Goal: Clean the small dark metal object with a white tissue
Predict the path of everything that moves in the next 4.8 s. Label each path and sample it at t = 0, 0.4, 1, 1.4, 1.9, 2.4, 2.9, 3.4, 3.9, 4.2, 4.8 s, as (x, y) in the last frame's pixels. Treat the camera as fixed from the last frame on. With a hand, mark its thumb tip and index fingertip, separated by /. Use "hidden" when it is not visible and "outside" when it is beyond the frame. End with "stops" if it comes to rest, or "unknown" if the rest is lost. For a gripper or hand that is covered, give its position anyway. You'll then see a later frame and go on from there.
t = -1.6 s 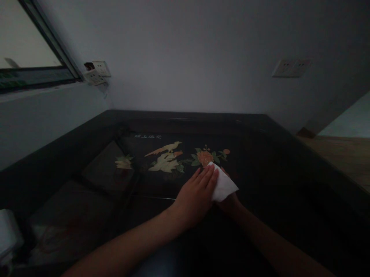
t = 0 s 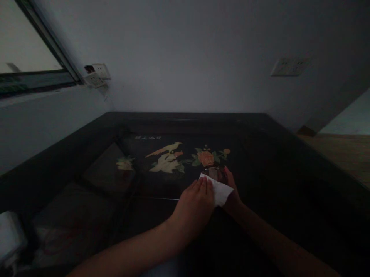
white tissue: (219, 191) (229, 197) (218, 177) (217, 185) (231, 198) (227, 184) (219, 184) (232, 197) (223, 180) (217, 175) (218, 183)
left hand: (209, 197)/(211, 182) (218, 202)/(223, 183) (206, 189)/(213, 169) (207, 192)/(210, 176) (220, 203)/(224, 184) (216, 199)/(223, 174) (211, 197)/(212, 176) (219, 206)/(226, 183) (210, 193)/(219, 171) (206, 190)/(213, 167) (208, 193)/(212, 193)
right hand: (221, 166)/(211, 170) (218, 166)/(210, 173) (220, 171)/(213, 169) (223, 168)/(213, 170) (223, 167)/(212, 172) (221, 174)/(213, 169) (224, 166)/(216, 169) (222, 166)/(212, 172) (215, 177)/(214, 172) (221, 169)/(212, 168) (229, 164)/(218, 166)

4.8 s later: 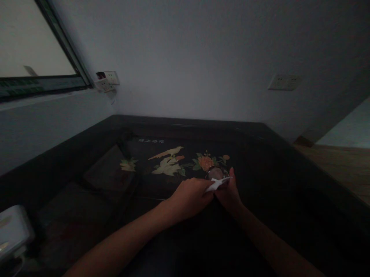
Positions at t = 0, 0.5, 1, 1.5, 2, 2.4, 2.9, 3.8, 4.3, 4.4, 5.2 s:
white tissue: (217, 185) (209, 188) (208, 183) (209, 184) (208, 184) (208, 183) (210, 184) (209, 190) (208, 186) (208, 185) (244, 208)
small round dark metal object: (217, 175) (237, 163) (234, 166) stops
left hand: (209, 192)/(212, 194) (208, 184)/(209, 181) (202, 183)/(204, 171) (206, 182)/(206, 172) (203, 183)/(205, 172) (206, 182)/(207, 171) (206, 183)/(211, 173) (203, 172)/(199, 180) (198, 171)/(198, 175) (197, 170)/(197, 174) (224, 203)/(230, 193)
right hand: (228, 168)/(218, 170) (238, 160)/(240, 154) (226, 167)/(235, 158) (224, 168)/(232, 159) (222, 169)/(230, 160) (223, 169)/(230, 159) (213, 176)/(213, 167) (215, 172)/(217, 180) (219, 170)/(218, 179) (220, 169)/(218, 178) (251, 185)/(248, 192)

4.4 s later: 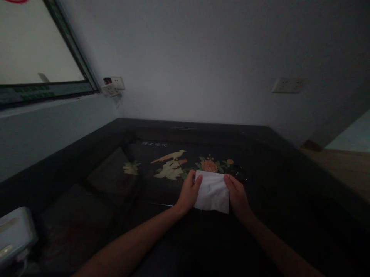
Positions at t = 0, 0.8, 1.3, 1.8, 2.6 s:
white tissue: (212, 192) (251, 218) (253, 221) (249, 219) (248, 212)
left hand: (201, 175)/(200, 180) (229, 211)/(236, 200) (246, 224)/(247, 205) (255, 234)/(250, 206) (253, 230)/(244, 194)
right hand: (224, 175)/(222, 184) (257, 193)/(255, 200) (253, 197)/(249, 193) (250, 205)/(245, 194) (245, 209)/(245, 192)

